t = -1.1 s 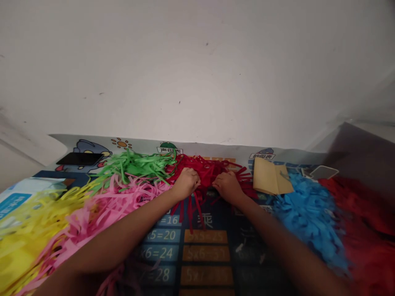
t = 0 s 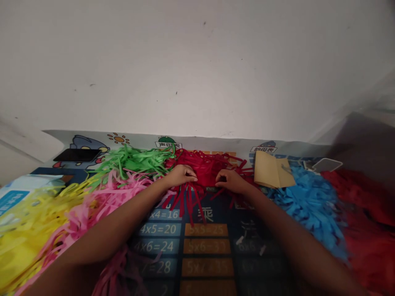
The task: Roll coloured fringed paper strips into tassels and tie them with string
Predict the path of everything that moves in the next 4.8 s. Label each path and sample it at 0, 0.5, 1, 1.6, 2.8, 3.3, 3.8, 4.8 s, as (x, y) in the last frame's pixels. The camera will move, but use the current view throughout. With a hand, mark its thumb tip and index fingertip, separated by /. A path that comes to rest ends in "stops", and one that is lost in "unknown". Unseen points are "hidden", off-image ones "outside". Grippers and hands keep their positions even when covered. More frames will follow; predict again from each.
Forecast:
red fringed paper strip: (206, 173) (206, 172) (212, 173) (211, 173) (51, 155) (159, 249) (220, 278) (203, 256)
left hand: (198, 179)/(196, 180) (196, 172)/(193, 175) (210, 186)/(210, 183) (213, 186)/(211, 182) (100, 173)/(106, 167) (146, 277)/(160, 258) (205, 295)/(213, 274) (184, 244)/(181, 247)
right hand: (216, 184)/(216, 182) (216, 185)/(216, 184) (217, 183)/(216, 185) (216, 180)/(216, 181) (199, 201)/(201, 196) unknown

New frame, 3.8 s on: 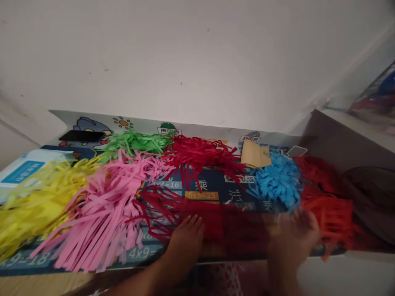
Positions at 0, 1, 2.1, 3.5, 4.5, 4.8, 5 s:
red fringed paper strip: (211, 222) (198, 212) (200, 206) (198, 209) (197, 205) (201, 203) (202, 203)
left hand: (199, 236)/(205, 225) (183, 204)/(181, 207) (192, 210)/(195, 208) (188, 210)/(193, 208) (187, 200)/(184, 202) (190, 204)/(192, 206) (195, 205)/(193, 205)
right hand: (264, 214)/(264, 205) (213, 205)/(213, 208) (210, 220)/(207, 211) (206, 217)/(201, 213) (210, 202)/(213, 205) (213, 208)/(211, 210) (212, 202)/(212, 204)

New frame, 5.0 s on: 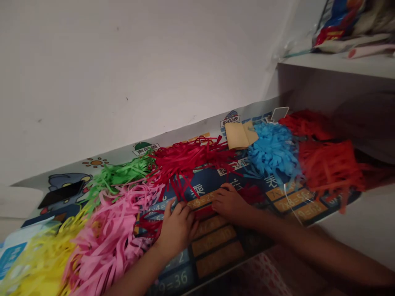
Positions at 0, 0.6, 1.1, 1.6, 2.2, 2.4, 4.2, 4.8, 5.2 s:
red fringed paper strip: (204, 211) (202, 211) (202, 211) (200, 212) (206, 215) (207, 214) (207, 252) (204, 252) (186, 250)
left hand: (196, 218)/(195, 217) (189, 216)/(191, 221) (190, 214)/(193, 217) (198, 213)/(200, 214) (194, 222)/(196, 222) (193, 219)/(194, 222) (193, 228)/(201, 224) (203, 232)/(210, 228) (185, 221)/(187, 222)
right hand: (213, 206)/(214, 208) (216, 206)/(218, 206) (216, 204)/(216, 205) (204, 208)/(206, 208) (221, 209)/(222, 209) (221, 205)/(223, 207) (200, 234)/(203, 233) (203, 230)/(208, 224) (228, 169)/(227, 170)

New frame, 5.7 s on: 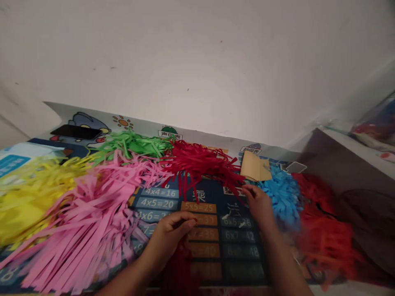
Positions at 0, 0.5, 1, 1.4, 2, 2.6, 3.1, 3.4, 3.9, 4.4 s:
red fringed paper strip: (180, 259) (184, 264) (180, 273) (181, 274) (183, 274) (194, 255) (187, 234) (196, 276) (189, 272) (191, 273)
white string tie: (279, 257) (279, 257) (279, 257) (279, 257) (279, 257) (279, 257) (278, 237) (278, 237) (278, 238) (217, 245)
left hand: (197, 221)/(197, 224) (196, 233)/(200, 235) (199, 241)/(204, 243) (203, 246)/(203, 246) (205, 256)/(207, 252) (210, 253)/(210, 252) (213, 252)/(216, 253) (213, 248)/(209, 247) (203, 252)/(194, 243) (202, 243)/(199, 236)
right hand: (242, 190)/(239, 189) (204, 235)/(206, 231) (205, 241)/(204, 238) (203, 247)/(205, 245) (209, 252)/(213, 256) (210, 251)/(213, 257) (281, 241)/(280, 245) (256, 249)/(253, 259) (277, 238)/(277, 243) (222, 250)/(223, 259)

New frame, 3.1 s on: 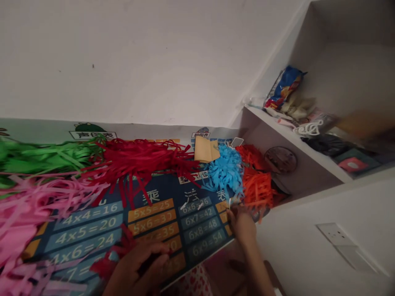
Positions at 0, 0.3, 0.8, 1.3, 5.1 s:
red fringed paper strip: (130, 257) outside outside outside hidden
white string tie: (230, 206) (230, 206) (230, 207) (174, 246) hidden
left hand: (165, 257)/(171, 255) (162, 255)/(160, 255) (148, 268)/(142, 260) (146, 259)/(148, 250) (8, 261)/(14, 254)
right hand: (231, 208)/(231, 212) (209, 229)/(208, 239) (229, 207)/(229, 211) (176, 250)/(180, 256) unknown

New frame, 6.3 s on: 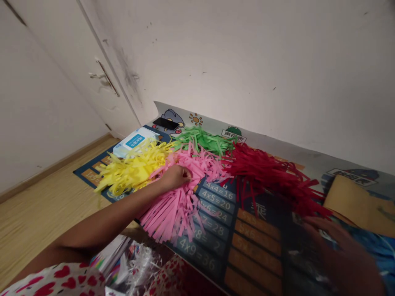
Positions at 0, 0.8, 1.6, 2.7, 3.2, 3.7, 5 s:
pink fringed paper strip: (187, 177) (186, 176) (187, 177) (188, 145) (196, 102) (229, 215) (243, 250)
left hand: (190, 181)/(189, 184) (191, 183)/(183, 179) (194, 179)/(189, 178) (189, 130)/(191, 131) (208, 84)/(205, 84) (205, 231)/(223, 223) (231, 253)/(239, 254)
right hand: (305, 229)/(303, 223) (203, 204)/(200, 193) (191, 196)/(191, 191) (186, 189)/(192, 182) (190, 187)/(191, 180) (235, 221)/(214, 193) (264, 272)/(250, 259)

